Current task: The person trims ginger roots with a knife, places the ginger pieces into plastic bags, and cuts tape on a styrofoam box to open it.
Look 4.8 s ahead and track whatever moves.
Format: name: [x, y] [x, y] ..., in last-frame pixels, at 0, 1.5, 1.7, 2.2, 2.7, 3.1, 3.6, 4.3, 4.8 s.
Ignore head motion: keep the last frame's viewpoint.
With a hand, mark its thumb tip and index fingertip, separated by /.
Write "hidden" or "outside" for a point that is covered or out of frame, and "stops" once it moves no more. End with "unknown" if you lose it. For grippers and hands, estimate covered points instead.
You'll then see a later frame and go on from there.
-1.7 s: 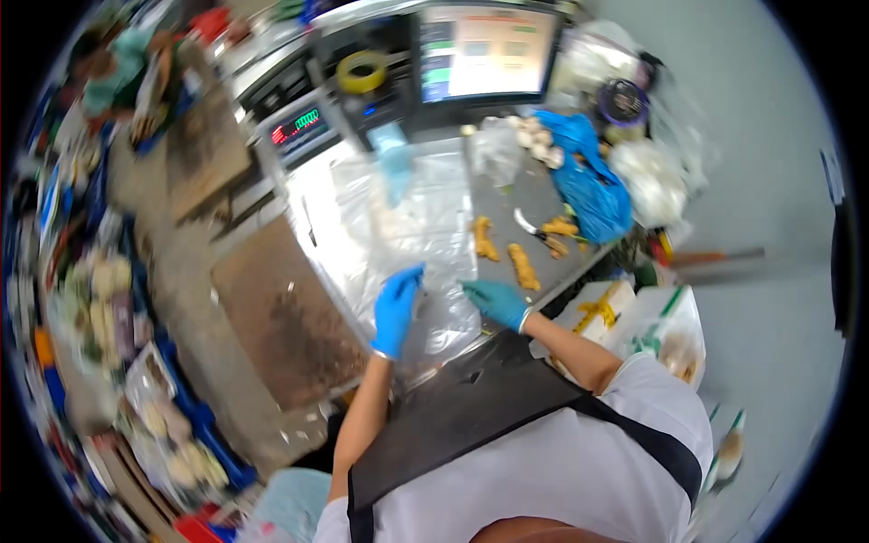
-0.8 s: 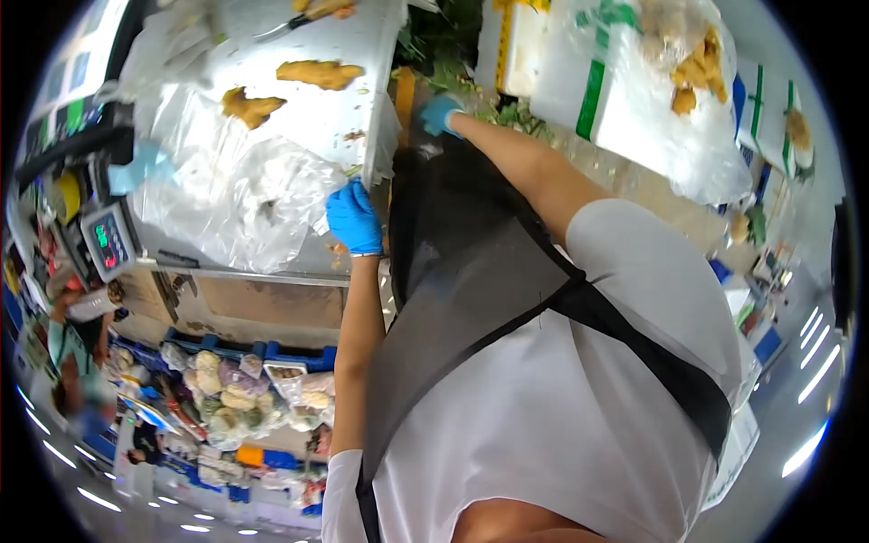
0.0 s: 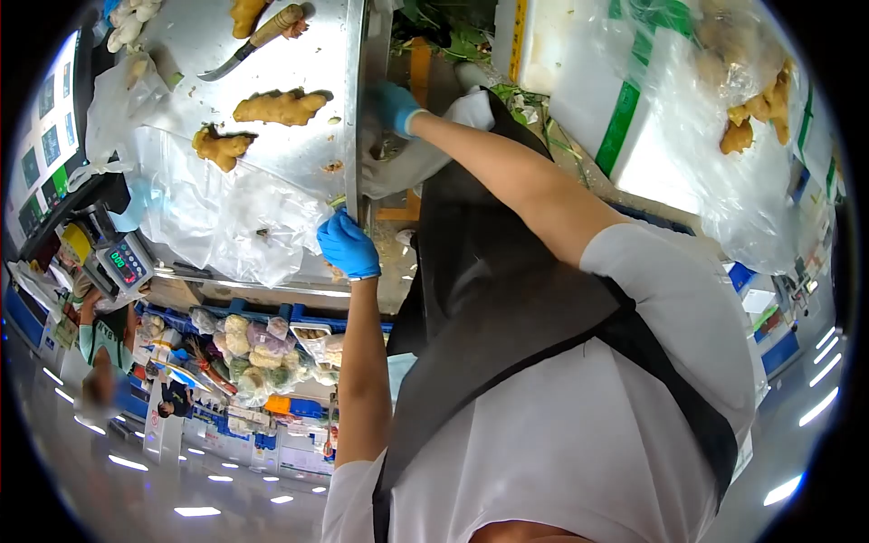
translucent plastic bag: [424, 152] [427, 150] [461, 100] [510, 158] [553, 160] [553, 215] [414, 303] [256, 301] [238, 203]
large knobby ginger root: [764, 103] [764, 103] [764, 103] [764, 103] [803, 184] [791, 203] [390, 338] [284, 267] [219, 295]
left hand: [342, 215]/[340, 213] [458, 199]/[463, 190] [356, 178]/[349, 172] [509, 160]/[515, 138] [567, 183]/[607, 110] [572, 315]/[588, 193] [397, 372]/[345, 331] [216, 360]/[196, 345] [248, 361]/[211, 343]
right hand: [363, 126]/[363, 120] [492, 249]/[500, 220] [668, 138]/[650, 147] [772, 154]/[802, 141] [798, 225]/[820, 195] [788, 280]/[776, 225] [478, 469]/[401, 358] [264, 275]/[255, 223] [188, 300]/[189, 269]

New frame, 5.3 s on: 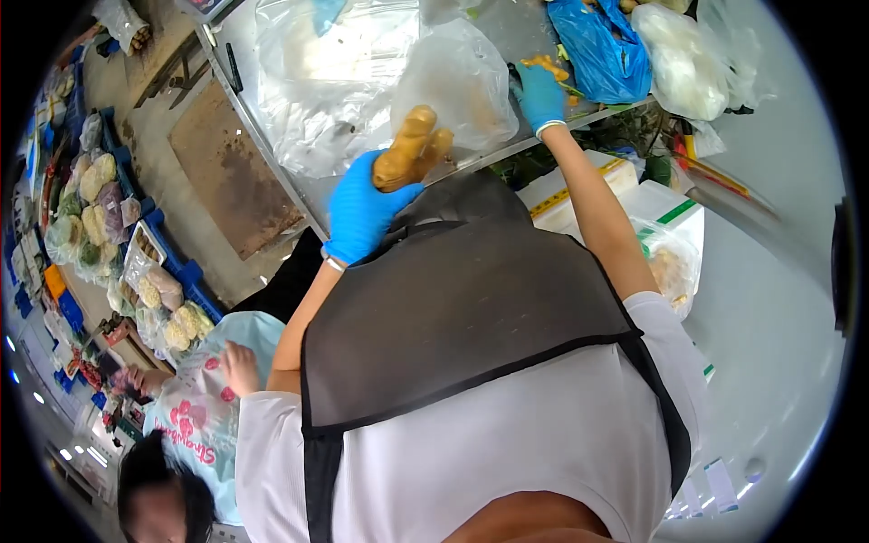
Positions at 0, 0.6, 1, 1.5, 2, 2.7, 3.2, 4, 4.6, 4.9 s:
large knobby ginger root: [411, 149] [397, 160] [407, 162] [403, 167] [407, 168] [399, 171] [397, 168] stops
small curved knife: [516, 77] hidden hidden hidden hidden hidden [431, 151] [418, 151] [415, 150] [411, 141]
left hand: [416, 184]/[390, 157] [404, 187]/[385, 167] [407, 185]/[394, 155] [409, 184]/[396, 160] [414, 187]/[403, 164] [407, 189]/[391, 166] [404, 186]/[389, 165] [402, 186]/[386, 168] stops
right hand: [512, 80]/[517, 69] [486, 123]/[479, 103] [444, 165]/[439, 159] [434, 161]/[433, 156] [434, 161]/[436, 157] [426, 160]/[429, 152] [429, 153]/[430, 148] [420, 154]/[424, 151] stops

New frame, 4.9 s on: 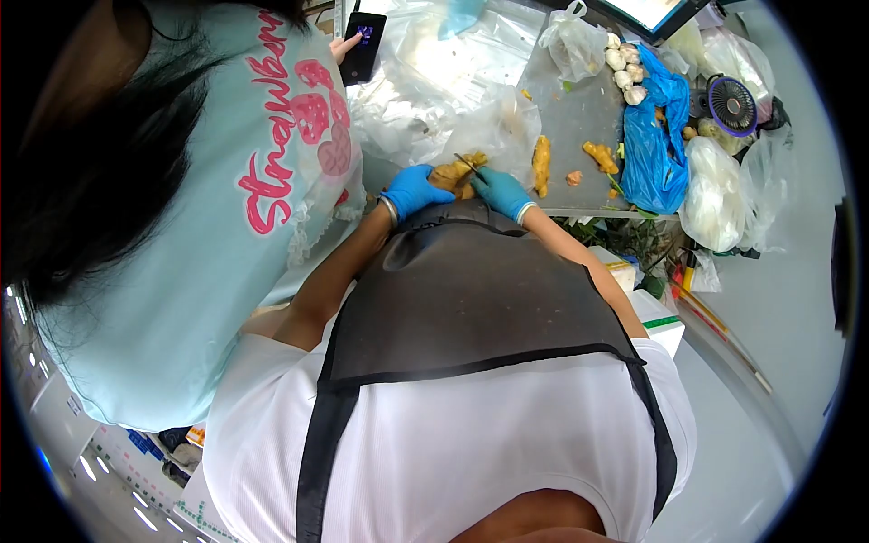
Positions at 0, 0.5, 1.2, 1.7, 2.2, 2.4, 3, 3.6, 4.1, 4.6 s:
large knobby ginger root: [456, 175] [451, 170] [448, 169] [448, 169] [456, 169] [461, 167] [459, 165] [432, 154] [552, 142] [601, 197]
small curved knife: [468, 166] [450, 182] [445, 176] [449, 177] [454, 179] [456, 179] [476, 146] [581, 153] [580, 156] [579, 160]
left hand: [452, 195]/[438, 181] [444, 191]/[433, 183] [447, 193]/[430, 186] [454, 190]/[434, 186] [455, 191]/[433, 184] [455, 191]/[434, 184] [454, 189]/[437, 180] [399, 152]/[425, 151] [531, 108]/[537, 112] [466, 130]/[448, 70]
right hand: [475, 179]/[479, 179] [475, 192]/[476, 189] [467, 179]/[467, 176] [462, 178]/[464, 175] [474, 178]/[478, 177] [476, 188]/[478, 186] [481, 165]/[487, 167] [582, 156]/[593, 149] [575, 147]/[574, 132] [632, 198]/[627, 186]

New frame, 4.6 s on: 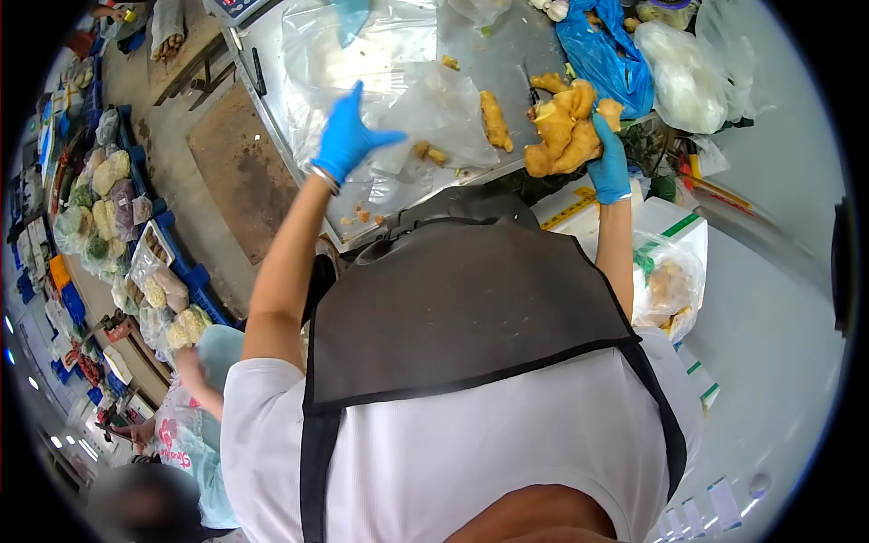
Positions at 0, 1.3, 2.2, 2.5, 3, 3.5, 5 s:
translucent plastic bag: [434, 119] [372, 128] [320, 177] [260, 202] [160, 229] [242, 212] [244, 199]
large knobby ginger root: [568, 128] [496, 93] [394, 179] [336, 163] [202, 225] [260, 195] [260, 195]
left hand: [399, 126]/[356, 77] [318, 161]/[294, 143] [275, 154]/[285, 128] [181, 265]/[185, 223] [128, 233]/[125, 213] [251, 242]/[251, 237] [261, 241]/[262, 235]
right hand: [597, 117]/[588, 106] [518, 52]/[491, 45] [403, 187]/[370, 159] [335, 185]/[304, 142] [287, 137]/[265, 118] [345, 142]/[337, 130] outside

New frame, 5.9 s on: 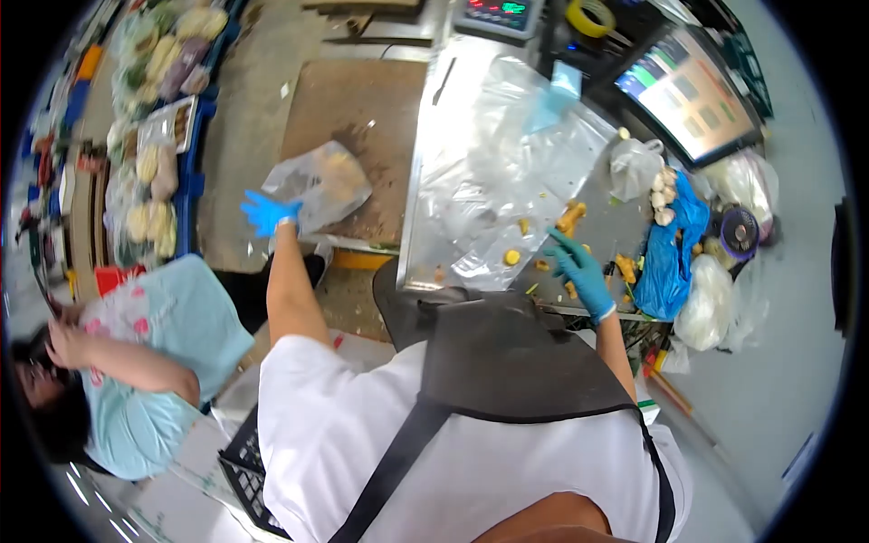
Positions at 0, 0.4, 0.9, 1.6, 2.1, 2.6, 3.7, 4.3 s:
translucent plastic bag: [319, 186] [327, 179] [436, 221] [549, 275] [544, 281] [523, 263] [516, 246] [509, 242]
large knobby ginger root: [339, 176] [338, 177] [431, 224] hidden hidden hidden [522, 230] hidden
left hand: [298, 202]/[249, 192] [290, 177]/[288, 181] [425, 210]/[428, 193] [501, 275]/[505, 211] [475, 268]/[473, 205] [514, 269]/[519, 243] [498, 256]/[498, 248] [501, 265]/[484, 258]
right hand: [558, 254]/[553, 237] [541, 261]/[534, 246] [449, 257]/[439, 242] [562, 247]/[554, 237] [573, 275]/[555, 273] [527, 239]/[531, 225] [523, 259]/[527, 256] [515, 215]/[513, 206]

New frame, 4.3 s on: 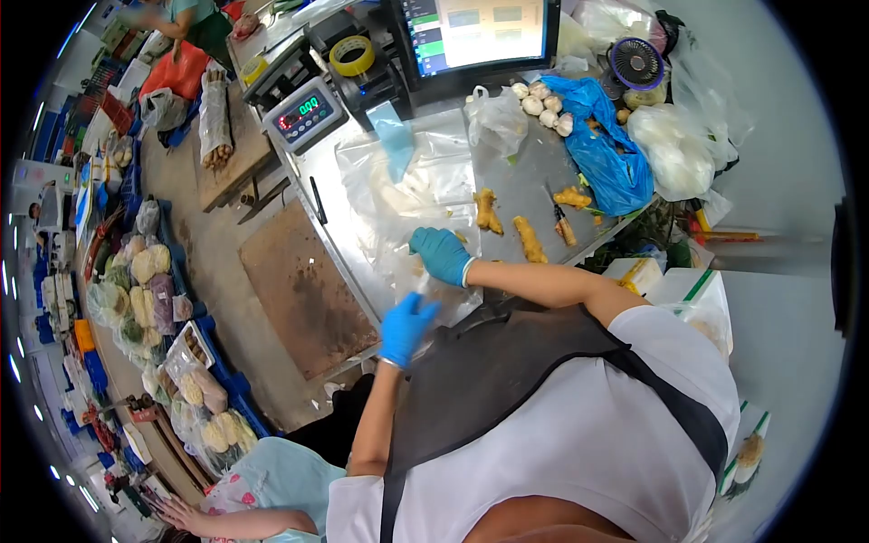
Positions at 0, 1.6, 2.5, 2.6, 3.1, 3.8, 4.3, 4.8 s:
translucent plastic bag: [428, 282] [422, 259] [426, 293] [419, 299] [294, 363] hidden hidden hidden
large knobby ginger root: hidden [431, 250] [419, 282] [416, 289] [305, 359] hidden hidden hidden
left hand: [435, 304]/[422, 308] [427, 231]/[404, 205] [423, 321]/[415, 312] [422, 328]/[413, 321] [279, 360]/[284, 361] [200, 357]/[202, 357] [428, 300]/[430, 287] [529, 298]/[537, 280]
right hand: [423, 256]/[415, 252] [379, 132]/[383, 131] [448, 310]/[424, 294] [457, 313]/[428, 303] [393, 271]/[369, 249] [394, 299]/[385, 282] [500, 322]/[498, 305] [559, 343]/[556, 346]

